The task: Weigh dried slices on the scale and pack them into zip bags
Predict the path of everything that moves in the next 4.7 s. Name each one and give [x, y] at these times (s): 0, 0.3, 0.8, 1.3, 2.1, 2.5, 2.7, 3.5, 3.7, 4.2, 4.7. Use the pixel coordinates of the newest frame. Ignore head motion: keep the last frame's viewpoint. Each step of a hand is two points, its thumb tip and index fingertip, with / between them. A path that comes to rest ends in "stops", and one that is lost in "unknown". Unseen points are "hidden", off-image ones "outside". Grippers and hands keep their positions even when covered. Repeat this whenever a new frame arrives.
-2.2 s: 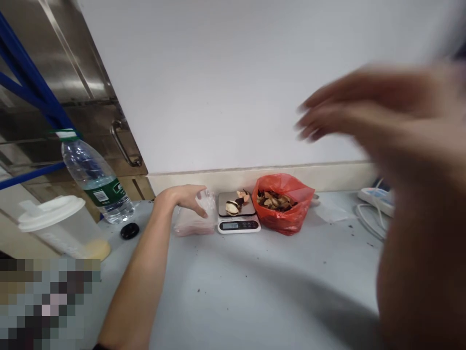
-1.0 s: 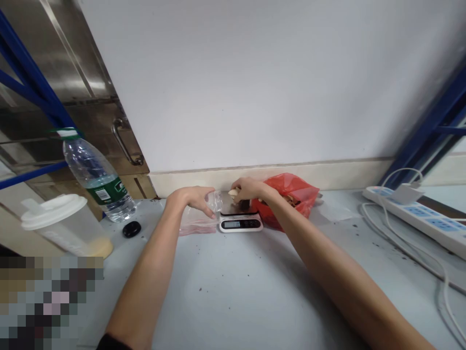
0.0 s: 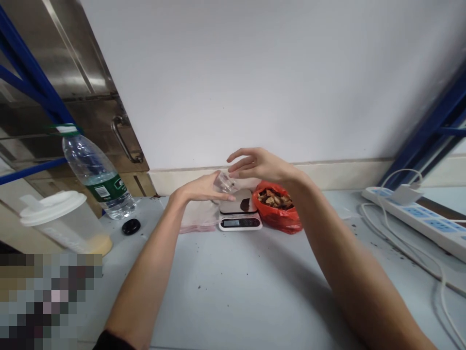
clear zip bag: [217, 190] [210, 191] [210, 198] [223, 192] [239, 189] [237, 191] [242, 195] [235, 188] [243, 183] [336, 146] [343, 200]
pale dried slices: [227, 184] [201, 203] [198, 208] [223, 206] [241, 201] [234, 203] [241, 206] [233, 199] [242, 192] [326, 151] hidden
dark dried slice: [245, 204] [245, 204] [231, 181] hidden hidden hidden hidden hidden hidden hidden hidden
left hand: [237, 200]/[230, 181] [231, 198]/[223, 180] [226, 209]/[222, 190] [230, 187]/[236, 165] [228, 168]/[225, 171] [230, 171]/[227, 178] [233, 172]/[233, 179] [222, 168]/[213, 175] [227, 165]/[222, 173] [303, 136]/[304, 139] [285, 205]/[280, 208]
right hand: [234, 176]/[226, 165] [246, 196]/[236, 187] [238, 181]/[234, 181] [240, 173]/[239, 173] [242, 167]/[252, 168] [239, 171]/[241, 168] [232, 171]/[237, 176] [256, 168]/[256, 174] [262, 166]/[266, 170] [334, 142]/[315, 138] [322, 203]/[312, 183]

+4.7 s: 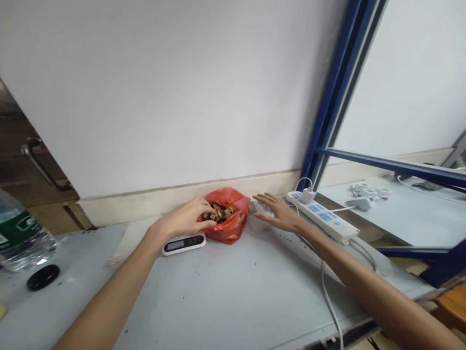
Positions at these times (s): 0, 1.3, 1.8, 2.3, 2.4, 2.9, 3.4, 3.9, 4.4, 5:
brown dried slices: hidden hidden hidden hidden hidden [226, 210] [214, 196] [183, 226] stops
left hand: [217, 224]/[216, 226] [178, 260]/[194, 211] [175, 254]/[186, 210] [164, 252]/[180, 215] [164, 252]/[180, 215] [168, 250]/[181, 218] [162, 243]/[172, 214] [150, 252]/[161, 219] [156, 253]/[167, 220] [151, 252]/[165, 222]
right hand: [251, 215]/[247, 197] [237, 226]/[222, 219] unknown

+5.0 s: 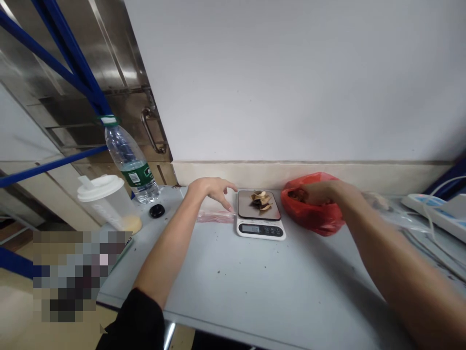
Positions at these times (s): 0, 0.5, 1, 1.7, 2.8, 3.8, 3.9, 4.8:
clear zip bag: hidden hidden hidden hidden [218, 203] [222, 195] stops
dark dried slice: hidden hidden hidden [257, 191] [265, 197] [269, 189] [267, 183] [283, 175]
left hand: [231, 214]/[237, 190] [233, 214]/[238, 191] [234, 213]/[239, 189] [237, 212]/[239, 190] [219, 214]/[221, 208] [217, 193]/[218, 194] [217, 190]/[219, 191] [217, 191]/[223, 189]

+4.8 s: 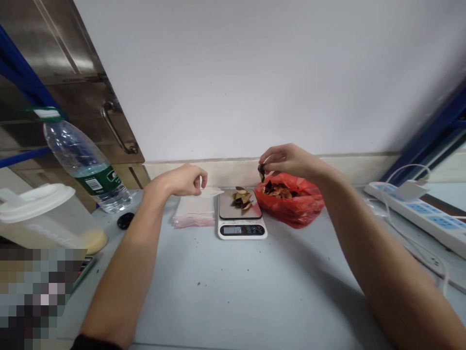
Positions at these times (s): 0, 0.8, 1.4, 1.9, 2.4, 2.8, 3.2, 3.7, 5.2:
clear zip bag: [202, 195] [201, 192] [214, 181] [221, 176] [213, 189] [209, 191] [208, 194] [208, 195] [211, 197]
brown dried slices: [242, 199] [242, 199] [242, 199] [242, 199] [242, 199] [242, 199] [242, 199] [242, 199] [241, 188]
left hand: [194, 194]/[200, 192] [206, 184]/[205, 179] [214, 167]/[214, 163] [229, 197]/[231, 160] [213, 202]/[219, 179] [209, 206]/[213, 182] [213, 210]/[213, 186] [211, 210]/[213, 187] [220, 211]/[218, 188]
right hand: [265, 170]/[258, 167] [221, 185]/[215, 185] [226, 177]/[237, 187] [231, 171]/[236, 171] [243, 191]/[240, 194] [241, 178]/[242, 181] [242, 176]/[244, 179] [251, 177]/[250, 180] [247, 190]/[237, 191]

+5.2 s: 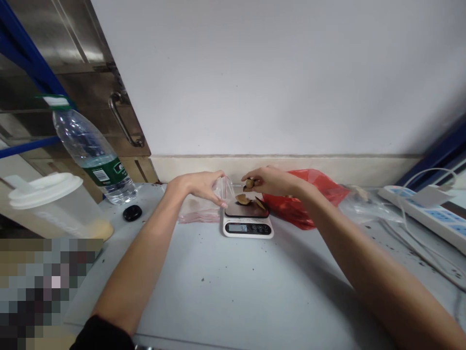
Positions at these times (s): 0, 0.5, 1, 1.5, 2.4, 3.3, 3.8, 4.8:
clear zip bag: [217, 193] [217, 191] [218, 188] [218, 184] [229, 178] [251, 180] [264, 184] [255, 170]
brown dried slices: [249, 185] [236, 181] [207, 198] [206, 197] [219, 194] [233, 198] [241, 201] [235, 187]
left hand: [227, 208]/[224, 184] [240, 201]/[233, 179] [229, 203]/[227, 175] [229, 198]/[223, 175] [236, 168]/[236, 170] [243, 158]/[241, 168] [247, 160]/[245, 168] [227, 148]/[223, 156]
right hand: [254, 188]/[244, 188] [240, 182]/[241, 174] [262, 198]/[253, 196] [248, 196]/[241, 197] [246, 170]/[251, 170] [246, 158]/[247, 164] [244, 166]/[256, 170] [269, 164]/[277, 169]

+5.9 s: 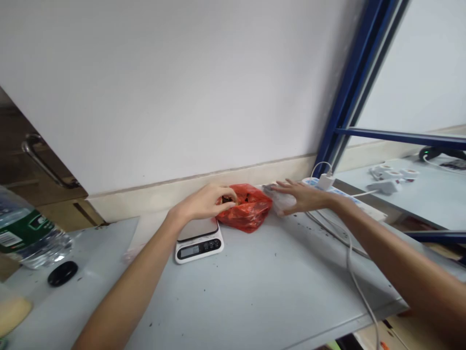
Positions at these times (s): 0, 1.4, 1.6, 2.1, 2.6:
clear zip bag: [282, 200] [269, 207] stops
left hand: [234, 204]/[237, 208] [193, 213]/[203, 210] [193, 214]/[203, 210] [189, 216]/[199, 211] [187, 217]/[198, 213]
right hand: [274, 215]/[266, 189] [232, 216]/[228, 211] [236, 216]/[231, 209] [241, 208]/[234, 205] [244, 197]/[240, 198]

